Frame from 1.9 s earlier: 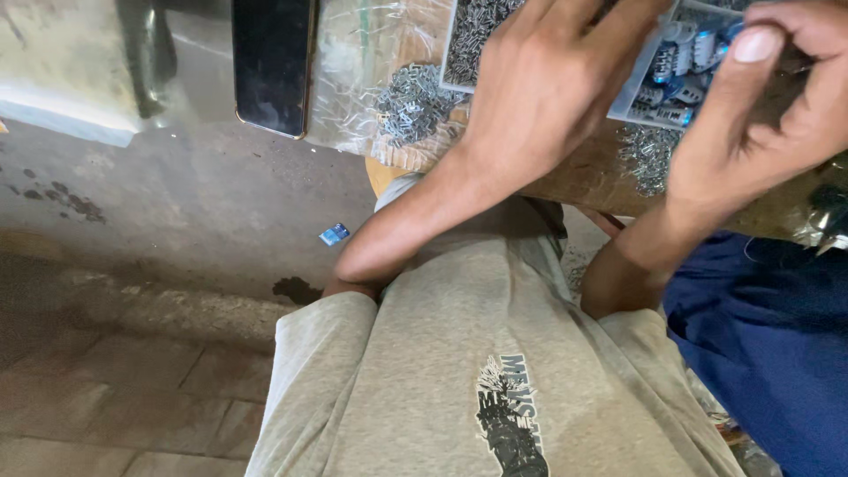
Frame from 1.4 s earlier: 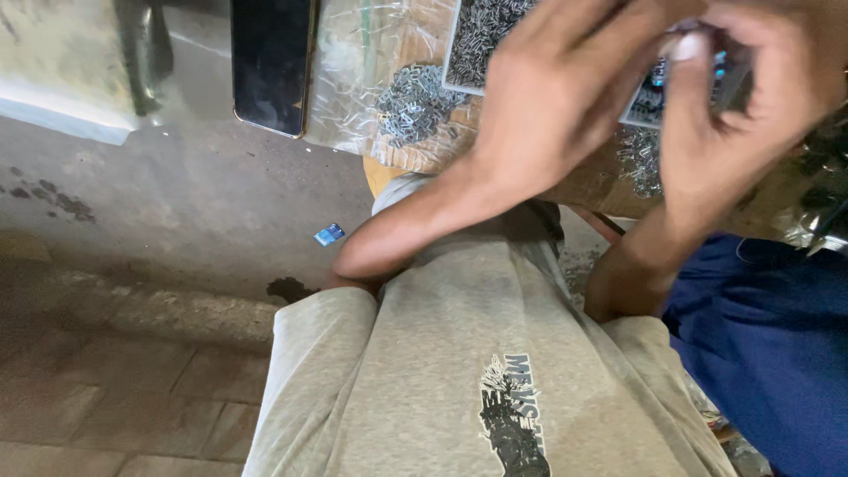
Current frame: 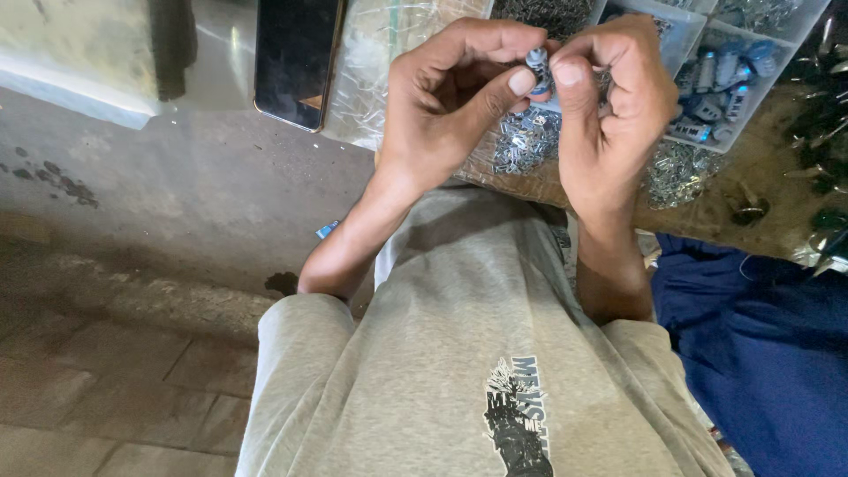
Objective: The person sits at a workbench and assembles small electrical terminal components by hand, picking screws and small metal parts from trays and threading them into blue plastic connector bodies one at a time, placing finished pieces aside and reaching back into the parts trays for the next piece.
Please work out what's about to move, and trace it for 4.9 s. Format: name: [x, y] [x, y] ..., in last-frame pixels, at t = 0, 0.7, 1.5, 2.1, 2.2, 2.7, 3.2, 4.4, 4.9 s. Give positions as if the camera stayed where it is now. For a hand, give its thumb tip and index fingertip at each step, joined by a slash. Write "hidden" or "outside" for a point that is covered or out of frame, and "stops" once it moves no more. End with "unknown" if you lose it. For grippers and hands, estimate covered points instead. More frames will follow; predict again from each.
grey and blue cylindrical connector body: [538, 69] [536, 78] [547, 81] [540, 76] [539, 80] [535, 75] [529, 72] [493, 64] [502, 64]
left hand: [523, 81]/[526, 47] [523, 88]/[527, 54] [534, 88]/[539, 54] [530, 85]/[532, 48] [528, 88]/[529, 51] [526, 86]/[524, 53] [520, 80]/[518, 50] [483, 73]/[480, 42] [492, 75]/[492, 41]
right hand: [565, 52]/[566, 65] [567, 68]/[569, 65] [561, 70]/[578, 79] [554, 76]/[566, 85] [557, 74]/[566, 83] [546, 76]/[561, 83] [542, 73]/[558, 75] [555, 56]/[556, 46] [555, 40]/[568, 44]

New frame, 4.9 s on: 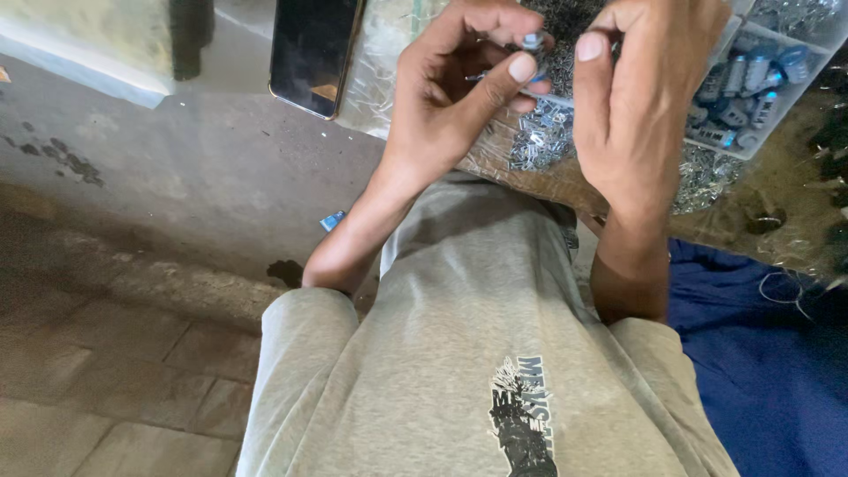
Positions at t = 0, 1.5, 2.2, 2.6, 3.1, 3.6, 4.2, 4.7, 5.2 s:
grey and blue cylindrical connector body: [533, 56] [519, 51] [547, 66] [554, 92] [548, 52] [550, 60] [555, 73] stops
left hand: [521, 67]/[524, 32] [501, 53]/[506, 25] [539, 73]/[544, 37] [545, 95]/[556, 68] [529, 58]/[535, 29] [538, 66]/[543, 32] [544, 79]/[553, 44] [548, 76]/[553, 49] [524, 65]/[548, 33]
right hand: [589, 34]/[601, 38] [590, 51]/[600, 43] [557, 67]/[576, 65] [553, 99]/[605, 75] [581, 77]/[598, 46] [578, 53]/[588, 61] [567, 74]/[586, 70] [565, 74]/[591, 70] [835, 204]/[815, 192]

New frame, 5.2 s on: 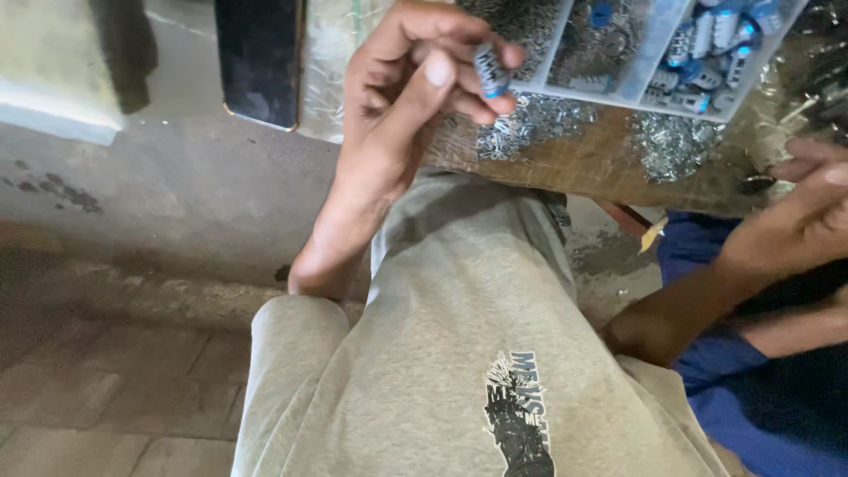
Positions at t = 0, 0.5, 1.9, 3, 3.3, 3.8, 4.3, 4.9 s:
grey and blue cylindrical connector body: [490, 70] [546, 173] [560, 205] [511, 199] [505, 209] [494, 192] [511, 204] [499, 185]
left hand: [449, 68]/[469, 29] [536, 181]/[539, 150] [553, 212]/[568, 184] [507, 205]/[516, 179] [499, 217]/[505, 199] [490, 201]/[496, 175] [505, 210]/[514, 190] [496, 191]/[503, 163]
right hand: [819, 162]/[798, 150] [722, 188]/[746, 178] [567, 209]/[595, 228] [511, 195]/[541, 219] [514, 214]/[535, 194] [523, 187]/[526, 187] [511, 204]/[538, 217] [512, 188]/[522, 159]

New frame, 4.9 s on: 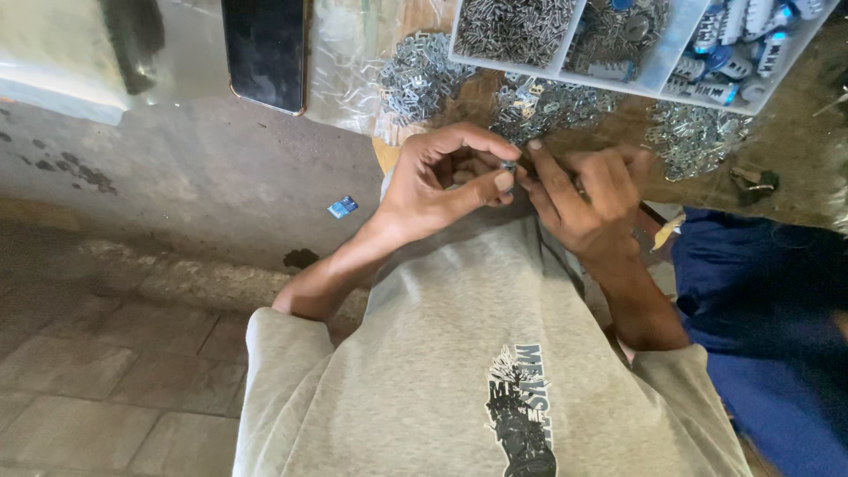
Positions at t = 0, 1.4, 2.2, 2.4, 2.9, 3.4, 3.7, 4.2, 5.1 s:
grey and blue cylindrical connector body: [507, 176] [510, 229] [445, 178] [451, 177] [460, 225] [403, 142] [409, 143] [447, 167] [486, 147]
black-headed key: [755, 186] [755, 186] [755, 186] [755, 186] [755, 186] [755, 186] [755, 186] [755, 186] [776, 207]
left hand: [504, 182]/[512, 153] [500, 234]/[510, 213] [435, 183]/[442, 152] [443, 181]/[450, 152] [453, 226]/[462, 203] [400, 145]/[394, 116] [406, 145]/[400, 116] [441, 169]/[446, 142] [483, 159]/[480, 126]
right hand: [522, 180]/[533, 149] [509, 234]/[541, 208] [465, 187]/[473, 193] [447, 184]/[470, 194] [457, 225]/[481, 169] [440, 161]/[451, 104] [441, 171]/[461, 128] [471, 170]/[478, 170] [761, 207]/[779, 188]

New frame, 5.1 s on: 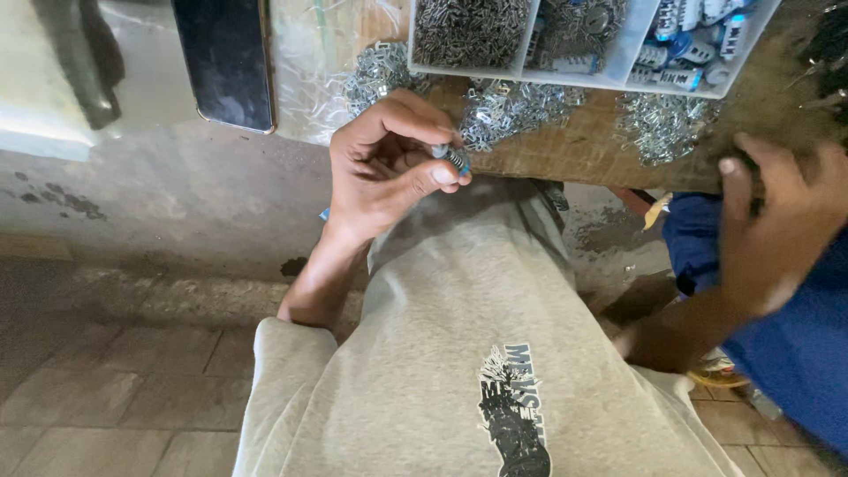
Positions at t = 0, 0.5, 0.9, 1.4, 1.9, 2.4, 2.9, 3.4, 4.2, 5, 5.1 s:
grey and blue cylindrical connector body: [452, 159] [485, 192] [495, 195] [551, 152] hidden hidden hidden hidden hidden hidden hidden
grey and blue cylindrical connector body: hidden hidden hidden hidden hidden hidden [479, 4] [383, 44] [451, 80] [464, 79] [463, 76]
black-headed key: [753, 186] [650, 206] [523, 182] [580, 215] [723, 182] [823, 159] [758, 143] stops
left hand: [449, 171]/[443, 138] [485, 209]/[487, 176] [498, 217]/[492, 181] [467, 203]/[450, 171] [483, 115]/[481, 97] [689, 31]/[713, 17] [484, 33]/[469, 1] [393, 67]/[377, 32] [447, 92]/[445, 52] [452, 90]/[450, 46] [455, 87]/[449, 47]
right hand: [737, 188]/[753, 168] [660, 201]/[662, 183] [525, 175]/[518, 161] [744, 247]/[577, 177] [827, 105]/outside [791, 158]/[844, 136] [562, 65]/[585, 28] [507, 16]/outside [473, 58]/[490, 62] [476, 68]/[494, 72] [472, 75]/[497, 79]

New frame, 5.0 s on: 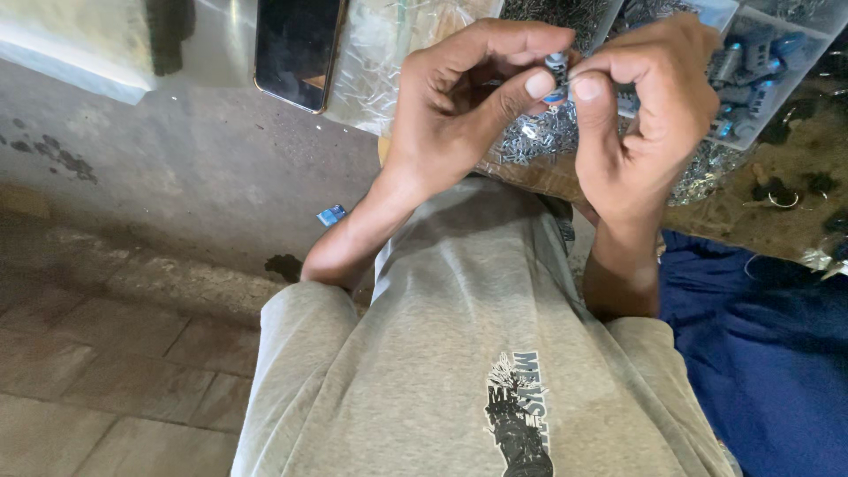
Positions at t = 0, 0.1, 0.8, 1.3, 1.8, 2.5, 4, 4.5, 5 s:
grey and blue cylindrical connector body: [555, 76] [554, 74] [527, 54] [543, 59] [543, 55] [547, 67] [553, 74] [562, 48] [554, 109]
left hand: [542, 84]/[551, 44] [545, 82]/[548, 46] [519, 67]/[519, 31] [531, 64]/[538, 27] [532, 71]/[540, 34] [531, 72]/[538, 39] [540, 83]/[547, 51] [534, 52]/[548, 19] [549, 116]/[544, 87]
right hand: [573, 66]/[585, 73] [566, 72]/[585, 80] [609, 24]/[605, 5] [586, 52]/[581, 54] [555, 64]/[572, 65] [578, 62]/[583, 64] [551, 72]/[576, 75] [828, 193]/[824, 172] [749, 224]/[757, 211]

